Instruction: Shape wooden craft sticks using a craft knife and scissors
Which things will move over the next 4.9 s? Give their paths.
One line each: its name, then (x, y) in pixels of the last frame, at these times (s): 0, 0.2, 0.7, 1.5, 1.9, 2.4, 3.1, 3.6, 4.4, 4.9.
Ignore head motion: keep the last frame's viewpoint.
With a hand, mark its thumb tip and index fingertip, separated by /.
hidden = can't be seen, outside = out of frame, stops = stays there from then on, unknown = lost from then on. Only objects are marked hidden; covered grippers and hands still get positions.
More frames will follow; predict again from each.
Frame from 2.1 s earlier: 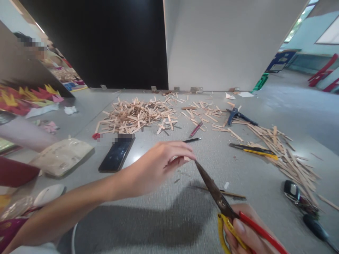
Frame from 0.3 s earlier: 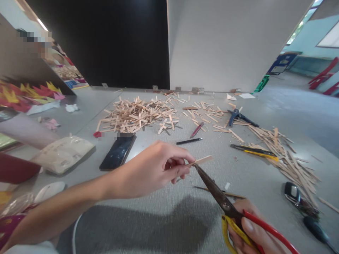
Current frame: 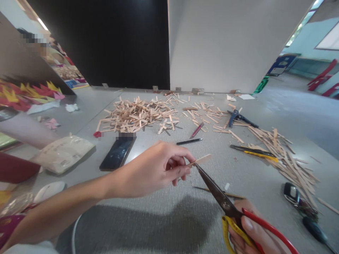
red and yellow handled scissors: (231, 210) (230, 211) (227, 214) (229, 219) (229, 218) (229, 216) (229, 216) (230, 216) (230, 216) (236, 209)
notched wooden craft stick: (195, 162) (193, 160) (195, 159) (200, 168) (200, 168) (201, 170) (202, 169) (203, 170) (203, 170) (198, 160)
left hand: (193, 168)/(194, 174) (194, 167)/(194, 172) (202, 168)/(196, 166) (208, 178)/(201, 170) (208, 178)/(200, 168) (218, 177)/(201, 169) (218, 180)/(204, 172) (211, 180)/(205, 172) (220, 177)/(209, 170) (207, 166)/(206, 156)

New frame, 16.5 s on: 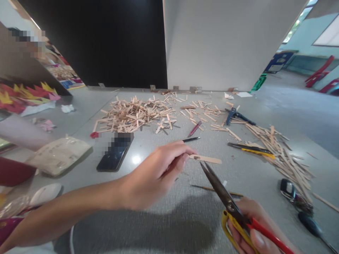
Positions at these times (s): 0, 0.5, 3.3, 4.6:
red and yellow handled scissors: (235, 210) (230, 211) (230, 212) (226, 213)
left hand: (187, 155)/(197, 161) (193, 162)/(191, 181) (192, 162)/(184, 181) (197, 167)/(189, 188)
right hand: (256, 236)/(234, 235) (231, 237)/(227, 239) (239, 244)/(232, 241) (216, 227)/(227, 237)

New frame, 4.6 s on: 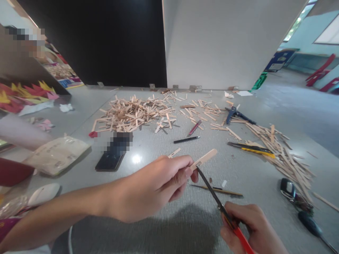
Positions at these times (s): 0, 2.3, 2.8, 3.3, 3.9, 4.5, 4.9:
red and yellow handled scissors: (226, 214) hidden hidden (238, 205) (231, 163) stops
notched wooden craft stick: (198, 163) (197, 158) (196, 159) (196, 153) (196, 167) (196, 169) (206, 186)
slim dark and yellow craft knife: (220, 190) (220, 190) (220, 190) (220, 190) (216, 186) (236, 175) (229, 188)
left hand: (196, 167)/(188, 189) (193, 171)/(199, 167) (191, 171)/(202, 164) (184, 163)/(199, 156) (191, 171)/(202, 169) (197, 172)/(200, 173) (207, 192)/(209, 189)

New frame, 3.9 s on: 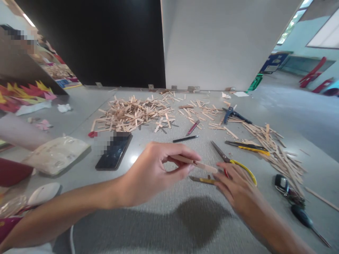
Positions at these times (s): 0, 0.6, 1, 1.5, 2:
notched wooden craft stick: (195, 163) (195, 165) (205, 182) stops
slim dark and yellow craft knife: (214, 182) (233, 170) (226, 182) (222, 187) (222, 186)
left hand: (190, 166)/(201, 165) (197, 168)/(199, 168) (206, 188)/(207, 185) (201, 182)/(203, 187) (199, 180)/(203, 185)
right hand: (219, 178)/(213, 175) (231, 175)/(227, 179) (210, 184)/(217, 201) (210, 186)/(219, 207) (211, 185)/(219, 206)

